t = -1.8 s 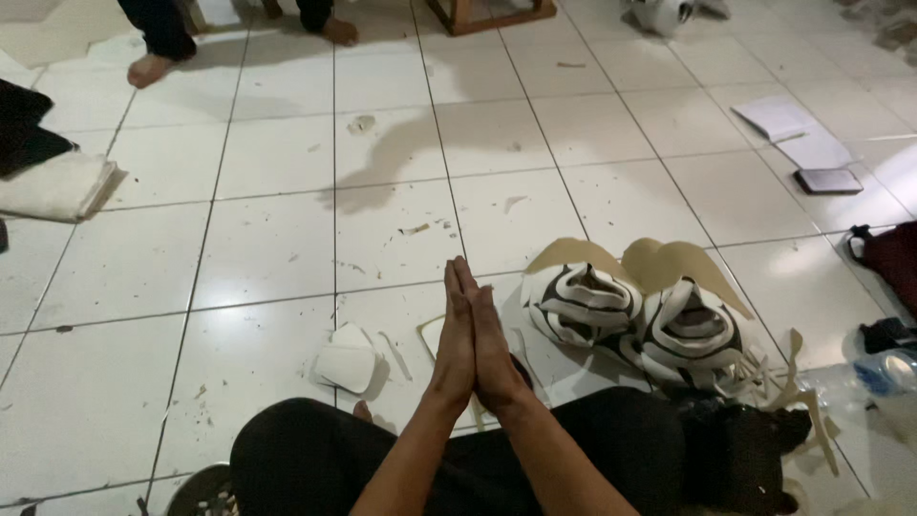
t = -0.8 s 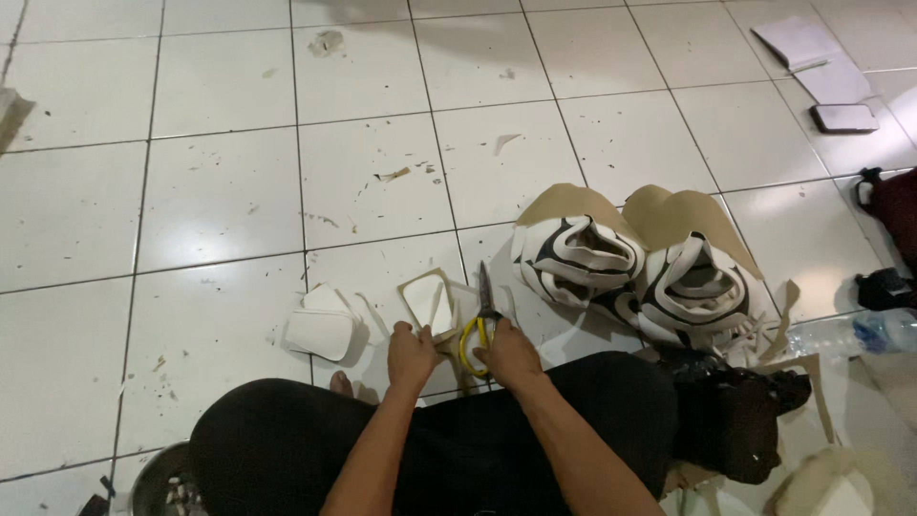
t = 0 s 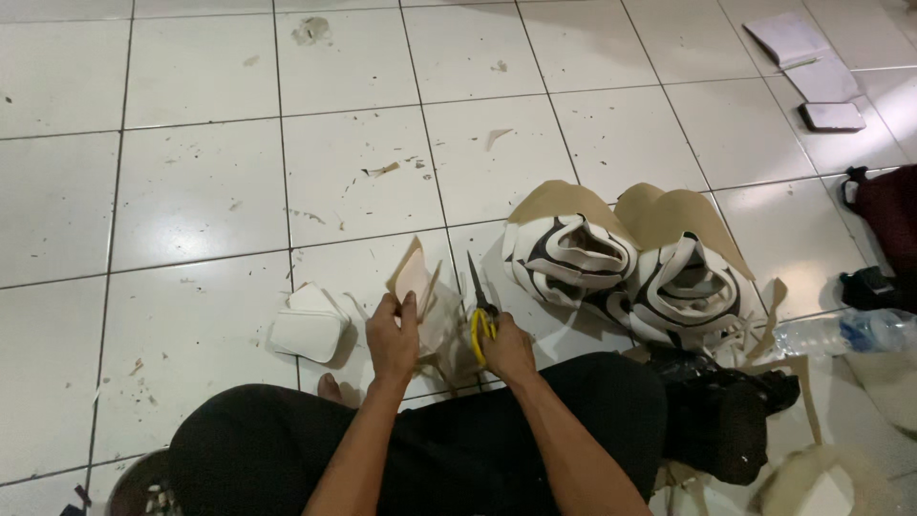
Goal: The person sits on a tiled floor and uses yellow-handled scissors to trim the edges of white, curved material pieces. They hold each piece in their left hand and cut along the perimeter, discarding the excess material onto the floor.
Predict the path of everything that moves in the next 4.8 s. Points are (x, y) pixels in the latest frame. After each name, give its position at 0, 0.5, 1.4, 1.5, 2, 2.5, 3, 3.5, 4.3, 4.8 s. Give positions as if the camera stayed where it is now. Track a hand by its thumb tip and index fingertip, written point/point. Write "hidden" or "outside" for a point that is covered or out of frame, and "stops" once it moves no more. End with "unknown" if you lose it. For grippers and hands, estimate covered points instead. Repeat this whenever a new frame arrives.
yellow-handled scissors: (481, 315) (465, 383) (471, 400) (471, 396) (463, 394) (485, 380) (512, 369) (475, 429) (487, 416) (491, 416)
white curved piece with tan backing: (413, 280) (360, 277) (409, 306) (407, 306) (401, 302) (420, 320) (437, 341) (406, 297) (429, 307) (446, 329)
left hand: (408, 303)/(410, 322) (380, 296)/(357, 275) (430, 324)/(412, 299) (431, 323)/(414, 301) (422, 320)/(405, 301) (440, 340)/(428, 316) (457, 392)/(454, 382) (440, 345)/(420, 301) (460, 355)/(443, 315) (451, 350)/(438, 302)
right hand: (489, 344)/(500, 334) (460, 387)/(449, 407) (463, 398)/(451, 413) (459, 391)/(455, 421) (455, 405)/(442, 422) (480, 383)/(472, 414) (477, 381)/(470, 379) (465, 455)/(440, 414) (478, 423)/(464, 438) (476, 434)/(451, 393)

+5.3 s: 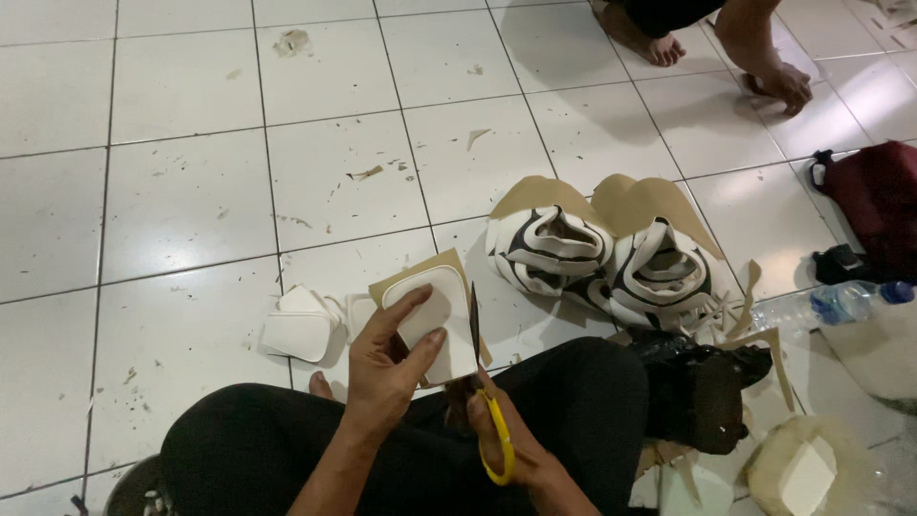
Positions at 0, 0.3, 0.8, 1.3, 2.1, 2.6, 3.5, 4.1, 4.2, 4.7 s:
yellow-handled scissors: (483, 390) (485, 388) (480, 388) (488, 376) (499, 383) (504, 400) (502, 406) (502, 381) (501, 381) (481, 378)
white curved piece with tan backing: (430, 320) (430, 320) (423, 323) (436, 338) (416, 345) (396, 357) (412, 376) (409, 359) (406, 319) (430, 376)
left hand: (439, 339)/(427, 298) (440, 340)/(428, 297) (432, 340)/(424, 301) (444, 353)/(446, 313) (414, 362)/(437, 322) (384, 378)/(425, 345) (398, 401)/(447, 372) (400, 346)/(387, 294) (376, 322)/(365, 309) (452, 407)/(444, 371)
right hand: (468, 401)/(440, 381) (471, 399)/(449, 399) (466, 400)/(444, 392) (477, 389)/(451, 365) (488, 403)/(487, 416) (495, 420)/(507, 433) (492, 429)/(503, 440) (493, 407)/(489, 403) (495, 396)/(480, 412) (455, 398)/(459, 401)

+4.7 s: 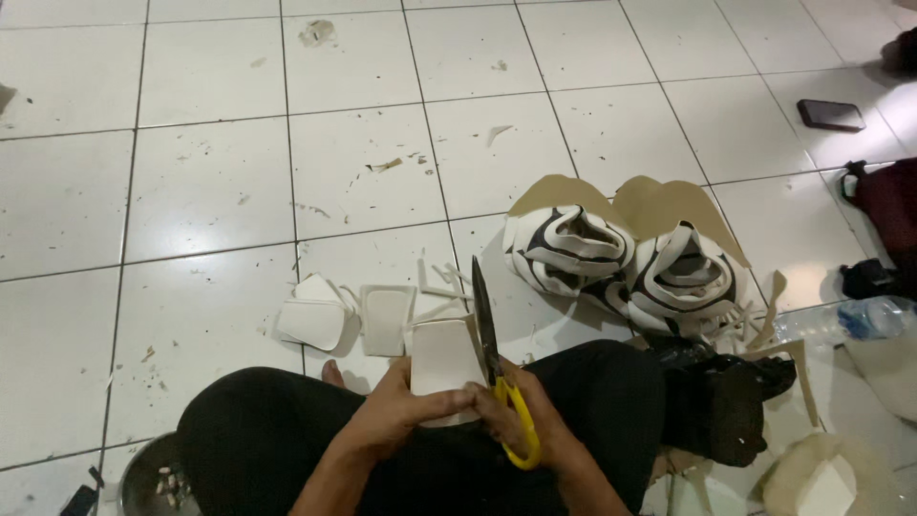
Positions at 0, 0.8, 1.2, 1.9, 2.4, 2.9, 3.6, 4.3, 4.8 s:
yellow-handled scissors: (497, 373) (487, 401) (490, 402) (491, 410) (494, 410) (481, 411) (495, 398) (536, 353) (533, 354)
white curved piece with tan backing: (446, 368) (416, 333) (410, 324) (412, 319) (413, 322) (423, 335) (444, 360) (290, 294) (290, 294)
left hand: (468, 400)/(459, 364) (453, 346)/(439, 324) (444, 346)/(438, 332) (442, 349)/(437, 344) (444, 354)/(433, 344) (439, 351)/(427, 305) (471, 372)/(468, 328) (398, 346)/(392, 322) (439, 342)/(434, 341)
right hand: (470, 391)/(474, 394) (478, 415)/(437, 384) (487, 425)/(476, 436) (485, 433)/(468, 435) (484, 426)/(489, 445) (470, 428)/(449, 387) (481, 404)/(463, 420) (533, 360)/(516, 383) (523, 360)/(516, 386)

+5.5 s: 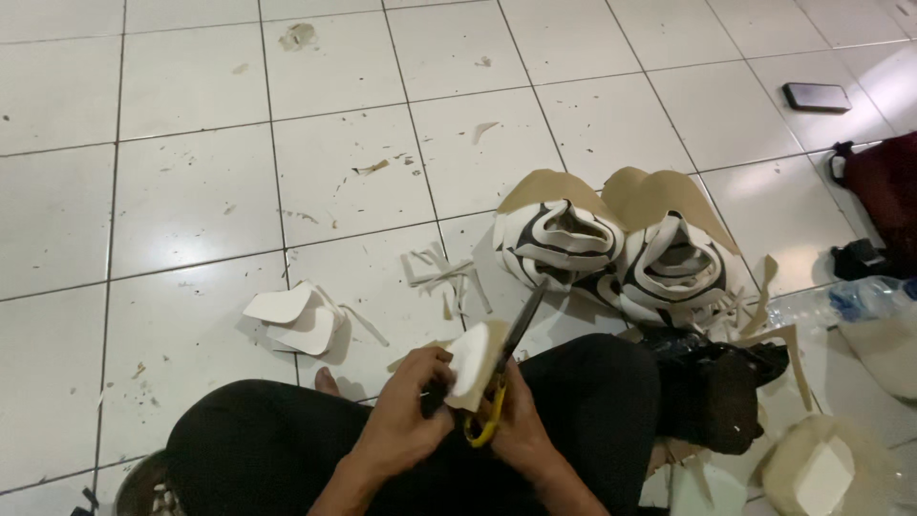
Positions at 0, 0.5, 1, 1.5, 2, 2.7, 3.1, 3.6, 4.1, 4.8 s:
yellow-handled scissors: (503, 365) (503, 356) (464, 411) (477, 386) (451, 414) (469, 399) (482, 383) (543, 357) (597, 336) (452, 425)
white curved piece with tan backing: (474, 364) (481, 380) (358, 289) (390, 315) (371, 306) (396, 314) (411, 326) (453, 350) (512, 306) (330, 290)
white curved piece with tan backing: (424, 358) (439, 433) (380, 296) (477, 341) stops
left hand: (450, 415)/(451, 393) (473, 421)/(472, 365) (397, 315)/(378, 286) (416, 341)/(404, 315) (408, 323)/(385, 301) (425, 332)/(404, 312) (442, 347)/(427, 324) (446, 397)/(444, 381) (439, 400)/(430, 363) (395, 318)/(389, 301)
right hand: (468, 403)/(481, 358) (499, 419)/(501, 370) (466, 425)/(434, 440) (473, 387)/(461, 425) (441, 426)/(419, 408) (466, 410)/(449, 433) (480, 387)/(466, 418) (502, 372)/(506, 362) (547, 340)/(556, 336) (461, 439)/(424, 465)

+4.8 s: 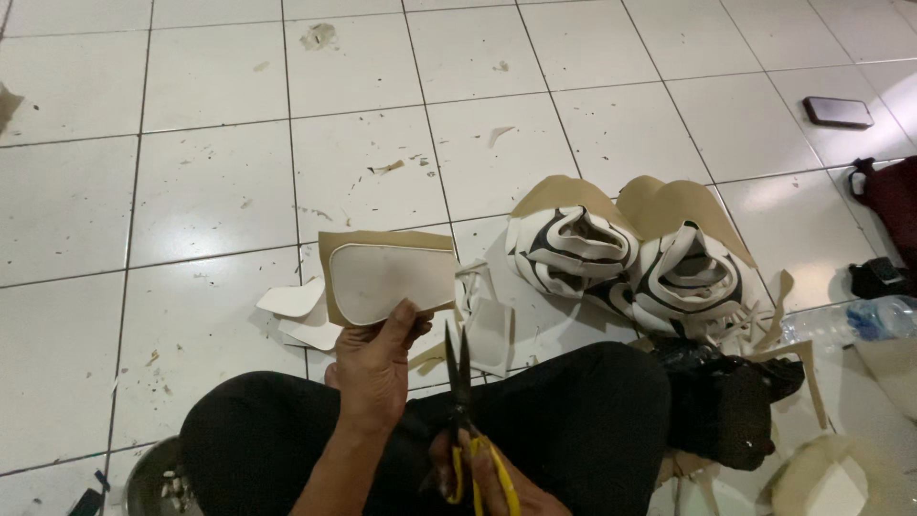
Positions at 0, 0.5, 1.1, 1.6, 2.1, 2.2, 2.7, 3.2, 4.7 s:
yellow-handled scissors: (464, 426) (490, 406) (517, 376) (482, 419) (484, 413) (484, 410) (488, 404) (490, 405) (497, 400)
white curved piece with tan backing: (390, 282) (406, 292) (448, 339) (414, 299) (416, 303) (415, 303) (433, 330) (432, 331) (431, 341)
left hand: (411, 317)/(406, 300) (416, 330)/(410, 308) (465, 380)/(472, 360) (452, 349)/(440, 312) (455, 352)/(436, 308) (453, 351)/(433, 307) (455, 358)/(444, 319) (452, 358)/(444, 318) (444, 365)/(448, 338)
right hand: (473, 440)/(435, 465) (497, 411)/(475, 453) (481, 398)/(479, 384) (470, 442)/(467, 397) (474, 427)/(464, 444) (473, 427)/(471, 446) (472, 421)/(447, 390) (470, 417)/(469, 435) (485, 421)/(470, 419)

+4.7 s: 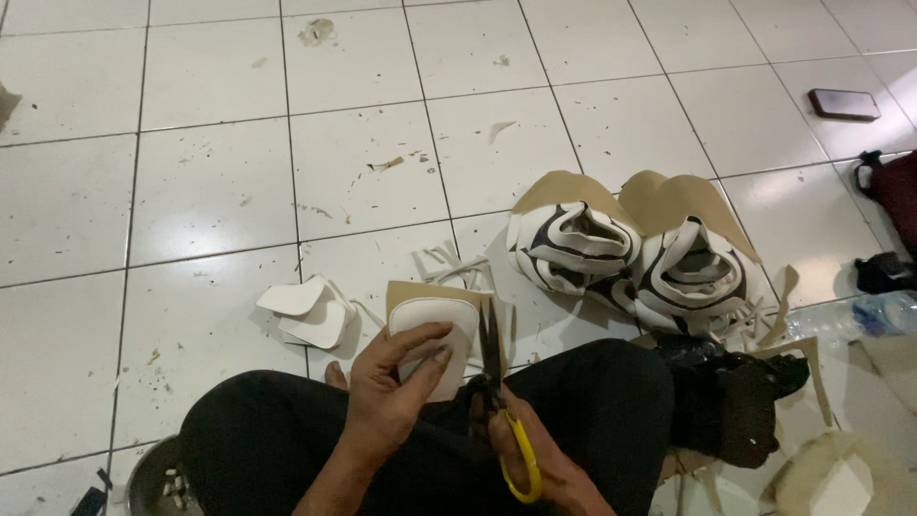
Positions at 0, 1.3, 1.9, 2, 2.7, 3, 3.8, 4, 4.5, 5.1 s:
yellow-handled scissors: (499, 398) (512, 422) (507, 427) (507, 429) (509, 424) (508, 425) (514, 386) (521, 377) (490, 401) (489, 401)
white curved piece with tan backing: (431, 340) (414, 362) (417, 368) (411, 364) (428, 385) (422, 388) (458, 352) (464, 375) (415, 322) (433, 331)
left hand: (445, 364)/(449, 336) (416, 381)/(445, 355) (417, 384)/(447, 365) (409, 383)/(441, 361) (420, 406)/(467, 388) (417, 409)/(459, 391) (444, 389)/(421, 366) (456, 410)/(417, 341) (444, 348)/(433, 321) (468, 349)/(436, 314)
right hand: (487, 419)/(472, 417) (496, 433)/(504, 453) (495, 452)/(495, 457) (501, 458)/(489, 454) (506, 450)/(497, 443) (496, 445)/(501, 465) (507, 397)/(482, 410) (482, 397)/(481, 394) (485, 423)/(452, 418) (477, 413)/(451, 384)

